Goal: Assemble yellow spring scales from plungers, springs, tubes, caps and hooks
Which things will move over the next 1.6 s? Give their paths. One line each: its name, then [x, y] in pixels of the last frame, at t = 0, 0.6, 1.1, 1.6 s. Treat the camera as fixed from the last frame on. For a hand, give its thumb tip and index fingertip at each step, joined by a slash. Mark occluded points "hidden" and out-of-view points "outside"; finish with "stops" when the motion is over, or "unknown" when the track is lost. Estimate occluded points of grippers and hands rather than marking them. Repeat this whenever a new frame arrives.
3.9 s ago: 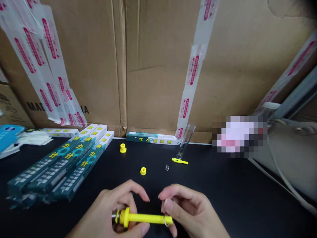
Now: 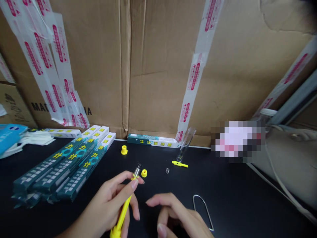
yellow plunger rod with spring and hook: [125, 208] [123, 211] [122, 212] [135, 193]
left hand: [141, 176]/[141, 183] [139, 180]/[141, 175] [140, 180]/[141, 199] [150, 188]/[143, 196]

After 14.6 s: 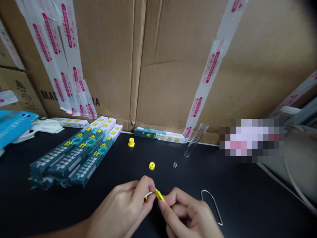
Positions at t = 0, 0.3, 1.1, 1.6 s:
small flat yellow plastic piece: hidden [159, 197] [159, 202] [171, 191]
left hand: [146, 189]/[154, 198] [144, 190]/[157, 196] [156, 184]/[142, 189] [164, 203]/[162, 201]

